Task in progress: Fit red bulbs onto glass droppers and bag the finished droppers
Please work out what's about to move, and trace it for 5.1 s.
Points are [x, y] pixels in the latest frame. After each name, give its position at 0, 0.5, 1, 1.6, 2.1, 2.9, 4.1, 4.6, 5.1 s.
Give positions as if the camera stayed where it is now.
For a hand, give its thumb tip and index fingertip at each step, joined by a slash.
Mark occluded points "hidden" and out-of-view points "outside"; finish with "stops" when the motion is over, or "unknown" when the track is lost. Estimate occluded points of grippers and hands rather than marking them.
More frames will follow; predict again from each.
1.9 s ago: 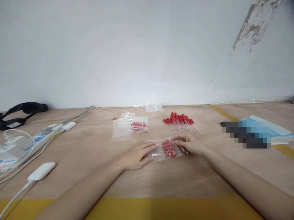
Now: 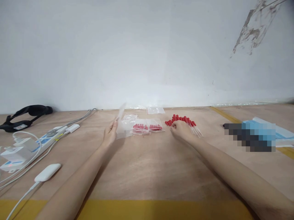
clear zip bag: [120, 116] [161, 155] [163, 156] [164, 155] [166, 154] [167, 152] [168, 153] [168, 152] [164, 149]
glass dropper with red bulb: hidden hidden [179, 128] [185, 138] [178, 150] [171, 155] [167, 154] stops
glass dropper with red bulb: hidden hidden hidden hidden hidden hidden [181, 130] [192, 136] [174, 144]
left hand: [117, 122]/[121, 120] [154, 162]/[160, 151] [156, 165]/[163, 155] [157, 164]/[162, 153] [158, 163]/[162, 149] [157, 163]/[162, 153] [156, 161]/[161, 153] [156, 161]/[161, 151] [153, 157]/[157, 144]
right hand: [172, 127]/[172, 129] [169, 126]/[169, 126] [176, 128]/[177, 125] [181, 135]/[186, 131] [183, 153]/[183, 148] [178, 154]/[172, 155] [177, 127]/[180, 120] [187, 133]/[194, 126] [181, 143]/[180, 141]

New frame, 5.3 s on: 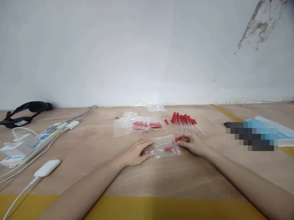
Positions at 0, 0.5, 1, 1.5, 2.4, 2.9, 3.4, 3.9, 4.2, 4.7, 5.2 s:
glass dropper with red bulb: [173, 142] [166, 150] hidden hidden hidden hidden hidden hidden hidden hidden hidden
glass dropper with red bulb: [169, 125] [169, 125] [167, 124] [182, 130] [168, 146] hidden hidden hidden hidden hidden hidden
glass dropper with red bulb: hidden hidden hidden hidden hidden hidden hidden hidden [185, 133] [174, 143] [166, 145]
left hand: [153, 155]/[156, 142] [153, 155]/[157, 144] [152, 154]/[157, 149] [152, 156]/[157, 148] [153, 156]/[157, 142] [153, 157]/[157, 145] [153, 158]/[158, 148] [153, 157]/[158, 148] [153, 157]/[158, 148] [154, 157]/[158, 143] [154, 157]/[158, 144]
right hand: [177, 143]/[176, 141] [175, 147]/[173, 145] [168, 124]/[168, 123] [181, 124]/[183, 116] [174, 145]/[173, 143] [176, 139]/[175, 140] [174, 118]/[176, 118] unknown

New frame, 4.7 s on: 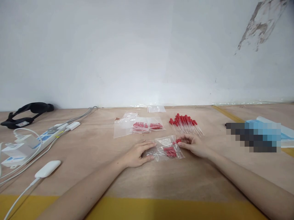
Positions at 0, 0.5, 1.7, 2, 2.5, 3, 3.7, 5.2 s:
clear zip bag: [166, 149] [165, 149] [166, 149] [165, 149] [164, 148] [165, 148] [164, 148] [159, 124]
glass dropper with red bulb: [174, 144] [166, 146] [163, 143] [163, 143] [163, 143] hidden hidden hidden
glass dropper with red bulb: hidden hidden [184, 131] [181, 135] [168, 146] hidden hidden hidden
glass dropper with red bulb: hidden hidden [172, 126] [172, 126] [172, 126] [172, 126] [173, 128] [179, 141]
left hand: [154, 159]/[158, 144] [154, 158]/[158, 145] [153, 157]/[159, 147] [154, 158]/[159, 147] [154, 158]/[159, 146] [153, 158]/[159, 149] [153, 157]/[159, 148] [116, 124]/[119, 124]
right hand: [178, 144]/[178, 141] [171, 143]/[170, 144] [182, 127]/[186, 118] [180, 134]/[184, 132] [172, 145]/[171, 144] [174, 129]/[173, 128] [173, 128]/[173, 128] [171, 124]/[172, 131]

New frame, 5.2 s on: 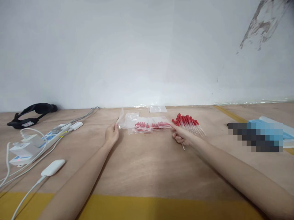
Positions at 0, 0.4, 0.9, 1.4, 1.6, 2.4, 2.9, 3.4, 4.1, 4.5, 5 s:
clear zip bag: [120, 119] [157, 150] [165, 151] [165, 151] [166, 150] [167, 147] [171, 148] [169, 148] stops
glass dropper with red bulb: [181, 141] [195, 139] [184, 139] [183, 138] [175, 142] [172, 148] [169, 145] [169, 145] [169, 145] [169, 145] hidden
glass dropper with red bulb: hidden hidden hidden hidden hidden hidden hidden [183, 118] [182, 140] [178, 144] [171, 149]
left hand: [118, 124]/[121, 124] [148, 148]/[156, 145] [160, 165]/[165, 151] [159, 165]/[165, 150] unknown
right hand: [172, 124]/[174, 131] [191, 127]/[189, 131] [187, 132]/[191, 131] [186, 132]/[190, 132] [180, 140]/[183, 139] [179, 148]/[179, 149] [181, 120]/[182, 118] [181, 119]/[182, 115] [186, 135]/[189, 134] [182, 146]/[183, 143] [181, 145]/[180, 143]

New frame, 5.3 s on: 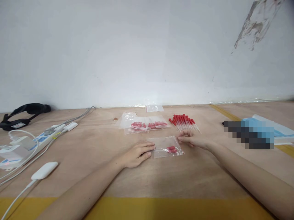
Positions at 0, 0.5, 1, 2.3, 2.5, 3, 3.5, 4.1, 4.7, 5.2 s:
glass dropper with red bulb: hidden [173, 124] [179, 126] [167, 146] hidden hidden hidden hidden hidden hidden
glass dropper with red bulb: hidden hidden hidden hidden hidden hidden [178, 121] [176, 139] [168, 143] [166, 145]
right hand: [179, 138]/[179, 138] [172, 124]/[173, 124] [177, 124]/[179, 121] [176, 144]/[173, 143] [178, 139]/[177, 139] [175, 121]/[177, 121] [177, 121]/[179, 120] [181, 133]/[183, 132] [174, 140]/[175, 139] [172, 145]/[174, 146]

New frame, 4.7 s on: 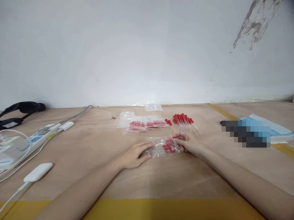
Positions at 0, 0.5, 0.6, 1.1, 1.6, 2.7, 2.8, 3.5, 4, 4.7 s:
glass dropper with red bulb: [172, 126] [172, 126] [172, 126] [171, 125] hidden [176, 136] [173, 139] [165, 141] hidden hidden
right hand: [172, 139]/[174, 138] [171, 144]/[173, 145] [173, 142]/[172, 143] [173, 127]/[172, 127] unknown

